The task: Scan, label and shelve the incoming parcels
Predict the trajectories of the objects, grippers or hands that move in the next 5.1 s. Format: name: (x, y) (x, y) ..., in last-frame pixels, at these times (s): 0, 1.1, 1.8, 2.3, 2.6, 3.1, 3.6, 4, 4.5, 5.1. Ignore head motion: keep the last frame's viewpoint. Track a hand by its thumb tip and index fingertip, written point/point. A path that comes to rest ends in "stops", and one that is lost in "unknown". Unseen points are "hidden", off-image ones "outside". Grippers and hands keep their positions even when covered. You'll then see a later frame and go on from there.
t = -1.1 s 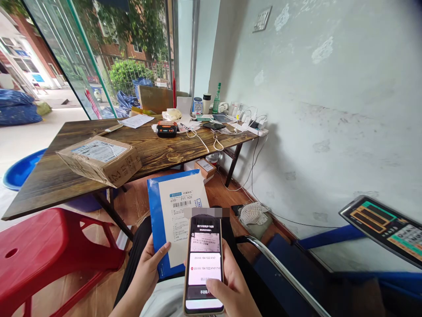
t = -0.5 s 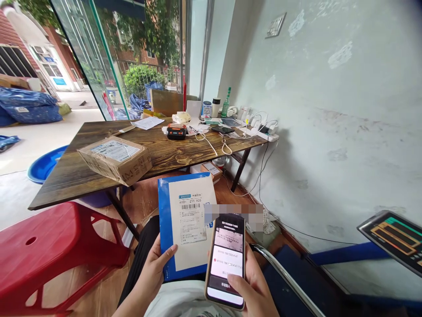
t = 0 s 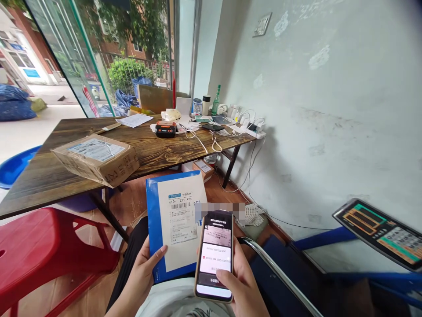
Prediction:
right hand: (218, 266)/(220, 230) (220, 263)/(221, 230) (219, 262)/(220, 228) (218, 265)/(219, 228) (217, 265)/(219, 227) (219, 271)/(218, 228) (223, 288)/(215, 227) (222, 289)/(217, 227) (219, 280)/(215, 229) (221, 291)/(213, 229)

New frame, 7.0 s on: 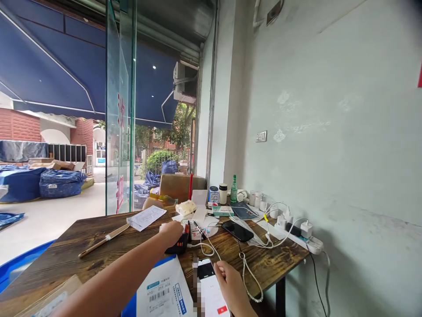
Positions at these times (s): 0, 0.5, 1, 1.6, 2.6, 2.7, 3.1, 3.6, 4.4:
blue and white envelope: (162, 295) (162, 295) (162, 295) (162, 295) (162, 295) (162, 295) (162, 295) (169, 316) (170, 313)
small printed number label: hidden hidden hidden hidden hidden hidden (166, 234) outside outside
right hand: (214, 261)/(212, 272) (204, 249)/(202, 256) (186, 247)/(184, 228) (184, 253)/(186, 229) (187, 255)/(183, 234) (186, 255)/(184, 233) (181, 257)/(186, 231) outside outside

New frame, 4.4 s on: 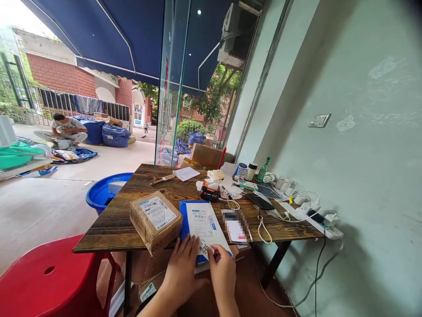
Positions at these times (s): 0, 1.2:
small printed number label: (205, 250) (192, 251)
left hand: (197, 271)/(198, 242) (180, 261)/(190, 235)
right hand: (210, 244)/(208, 250) (196, 243)/(196, 249)

